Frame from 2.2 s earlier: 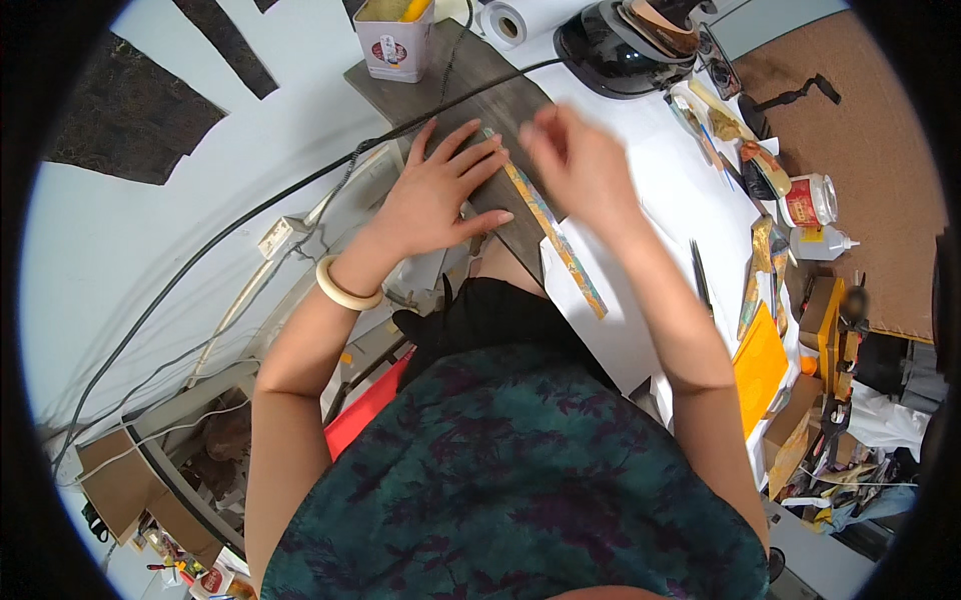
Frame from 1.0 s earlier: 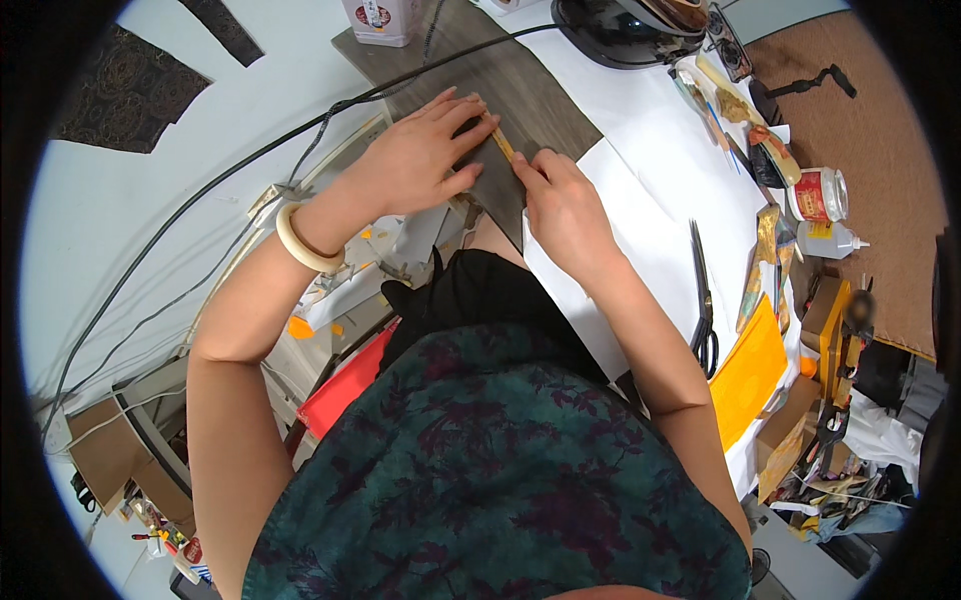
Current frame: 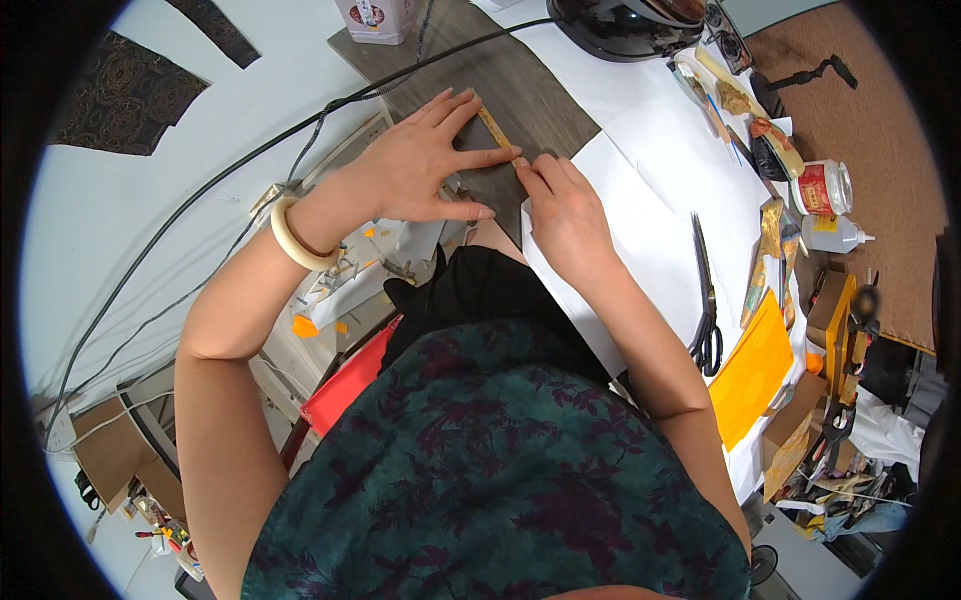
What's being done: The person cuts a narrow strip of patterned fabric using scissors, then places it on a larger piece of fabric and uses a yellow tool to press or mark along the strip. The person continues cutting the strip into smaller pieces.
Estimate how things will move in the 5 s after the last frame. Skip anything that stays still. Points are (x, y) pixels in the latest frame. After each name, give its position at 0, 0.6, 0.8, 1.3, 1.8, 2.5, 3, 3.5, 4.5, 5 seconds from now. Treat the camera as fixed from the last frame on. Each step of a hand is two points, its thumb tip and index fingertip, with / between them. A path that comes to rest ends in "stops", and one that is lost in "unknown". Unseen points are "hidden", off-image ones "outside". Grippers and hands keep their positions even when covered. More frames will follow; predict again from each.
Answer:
narrow yellow patterned fabric strip: (505, 142) (511, 151) (508, 149) (508, 150) (504, 142) (505, 145) (526, 179) (509, 160) (497, 159) (500, 162)
yellow-handled corded mini iron: hidden hidden hidden hidden hidden hidden outside (450, 3) (540, 80) (533, 78)
left hand: (485, 207)/(515, 145) (477, 206)/(502, 137) (479, 206)/(497, 124) (485, 204)/(496, 118) (484, 212)/(514, 146) (484, 215)/(516, 147) (485, 208)/(510, 143) (468, 191)/(488, 123) (460, 196)/(481, 124) (458, 198)/(481, 125)
right hand: (530, 202)/(526, 168) (539, 201)/(524, 162) (539, 201)/(523, 162) (535, 200)/(524, 162) (531, 199)/(523, 165) (531, 198)/(524, 167) outside outside (548, 70)/(570, 73) (540, 65)/(568, 68)

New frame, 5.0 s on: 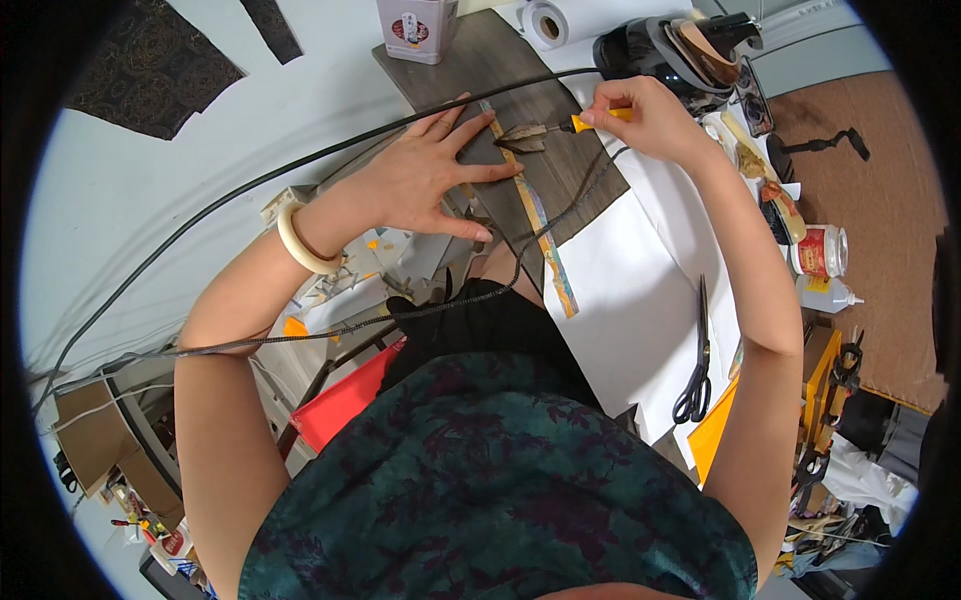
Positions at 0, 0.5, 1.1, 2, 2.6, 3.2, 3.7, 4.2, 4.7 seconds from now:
narrow yellow patterned fabric strip: (532, 207) (532, 207) (532, 206) (532, 206) (533, 205) (529, 203) (535, 203) (527, 200) (528, 174)
yellow-handled corded mini iron: (571, 124) (570, 122) (558, 104) (571, 129) (553, 97) (576, 126) outside outside hidden
left hand: (486, 237)/(517, 167) (485, 236)/(517, 173) (495, 238)/(519, 173) (495, 235)/(520, 169) (493, 238)/(520, 171) (490, 233)/(518, 168) (487, 232)/(516, 165) (488, 214)/(517, 152) (488, 192)/(508, 126)
right hand: (582, 115)/(607, 120) (580, 116)/(606, 119) (566, 99)/(595, 100) (581, 123)/(608, 123) (561, 92)/(589, 92) (593, 118)/(617, 120) outside outside (537, 196)/(535, 172)

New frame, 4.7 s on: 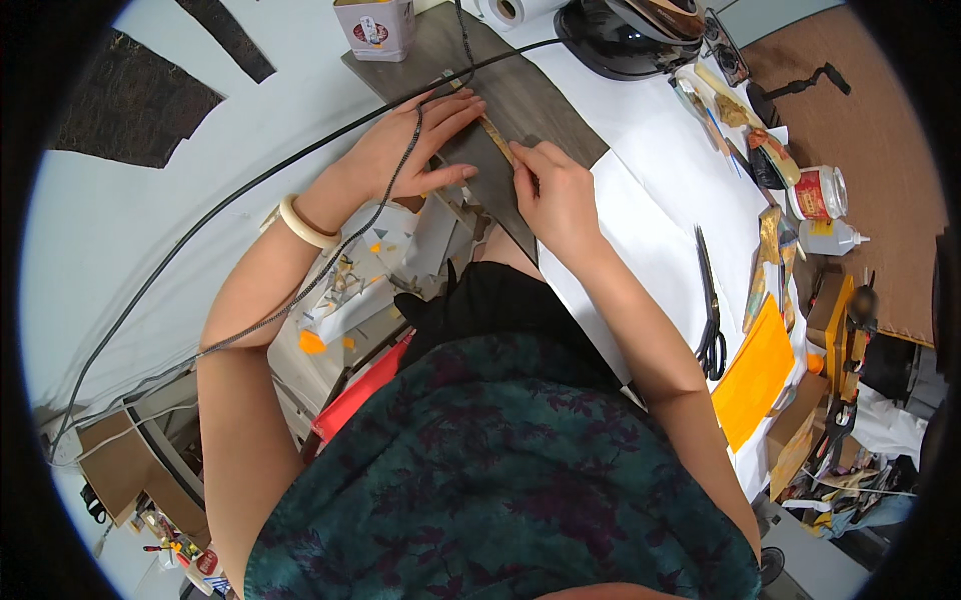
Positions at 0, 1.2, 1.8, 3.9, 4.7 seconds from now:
narrow yellow patterned fabric strip: (506, 150) (503, 148) (513, 158) (488, 152) (483, 132)
yellow-handled corded mini iron: hidden hidden hidden (827, 156) (536, 78)
left hand: (469, 172)/(479, 107) (475, 189)/(488, 115) (474, 196)/(500, 131) (454, 202)/(488, 144) (452, 189)/(483, 135)
right hand: (518, 170)/(514, 147) (531, 192)/(516, 149) (539, 197)/(526, 165) (831, 156)/(820, 141) (544, 76)/(561, 74)

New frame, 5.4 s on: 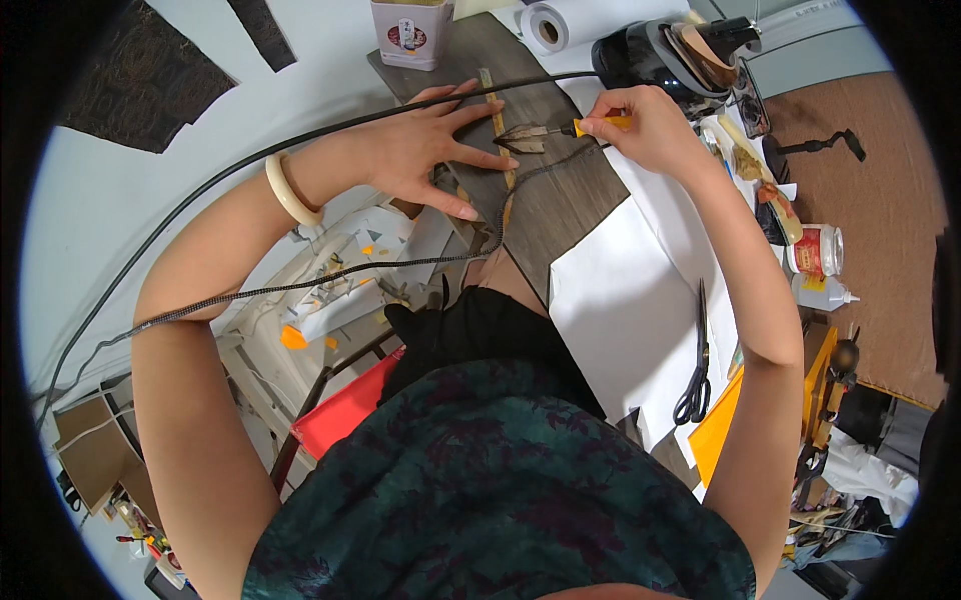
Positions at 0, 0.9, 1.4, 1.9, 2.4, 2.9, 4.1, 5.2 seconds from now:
yellow-handled corded mini iron: (572, 129) (572, 132) (562, 145) (557, 139) (559, 137) (546, 103) (536, 83) outside
right hand: (580, 123)/(598, 126) (585, 129)/(600, 140) (570, 149)/(594, 163) (567, 144)/(591, 158) (572, 141)/(592, 149) (556, 104)/(579, 109) (542, 85)/(569, 88) outside

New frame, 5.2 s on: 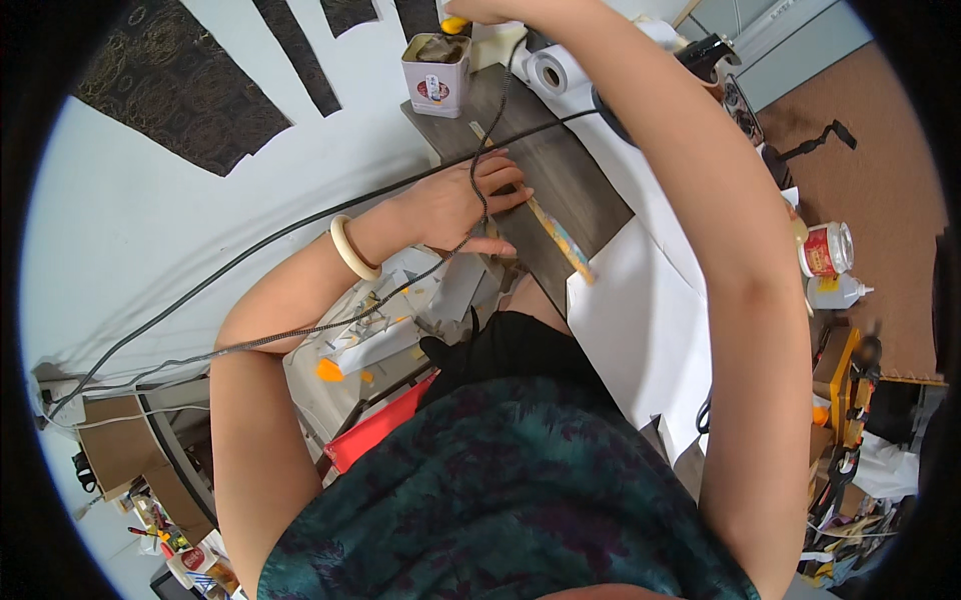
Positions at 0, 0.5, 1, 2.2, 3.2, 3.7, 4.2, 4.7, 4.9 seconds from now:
yellow-handled corded mini iron: (451, 27) (456, 52) (456, 52) (456, 52) (456, 52) (456, 52) (456, 52) (447, 52) (525, 70)
left hand: (505, 253)/(522, 189) (503, 242)/(525, 184) (507, 233)/(524, 179) (518, 261)/(538, 199) (519, 273)/(545, 210) (525, 278)/(553, 216) (513, 272)/(544, 215) (509, 276)/(542, 218) unknown
right hand: (455, 19)/(471, 5) (551, 56)/(563, 65) (549, 221)/(545, 206) (568, 251)/(561, 229) (576, 269)/(569, 241) (578, 265)/(569, 243) (563, 111)/(564, 92) (442, 45)/(455, 34) outside

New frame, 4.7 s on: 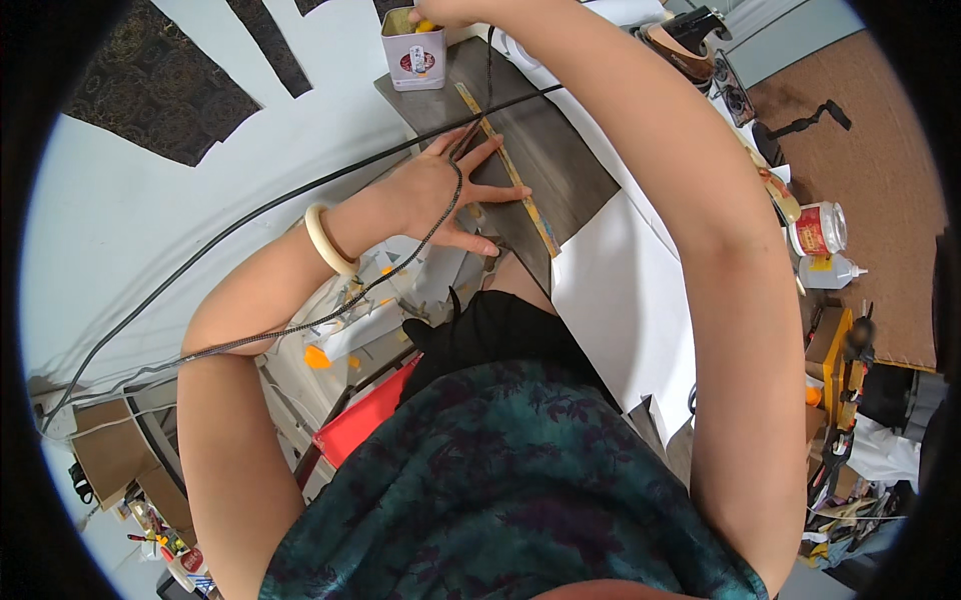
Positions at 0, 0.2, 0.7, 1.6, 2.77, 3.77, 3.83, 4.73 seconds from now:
yellow-handled corded mini iron: (422, 26) (504, 40) (753, 171) (569, 133) (567, 137) (562, 134) (561, 132) (532, 83)
right hand: (416, 19)/(430, 8) outside (766, 171)/(759, 179) (573, 125)/(595, 133) (570, 132)/(594, 137) (565, 130)/(586, 135) (564, 124)/(584, 131) (539, 76)/(565, 82)

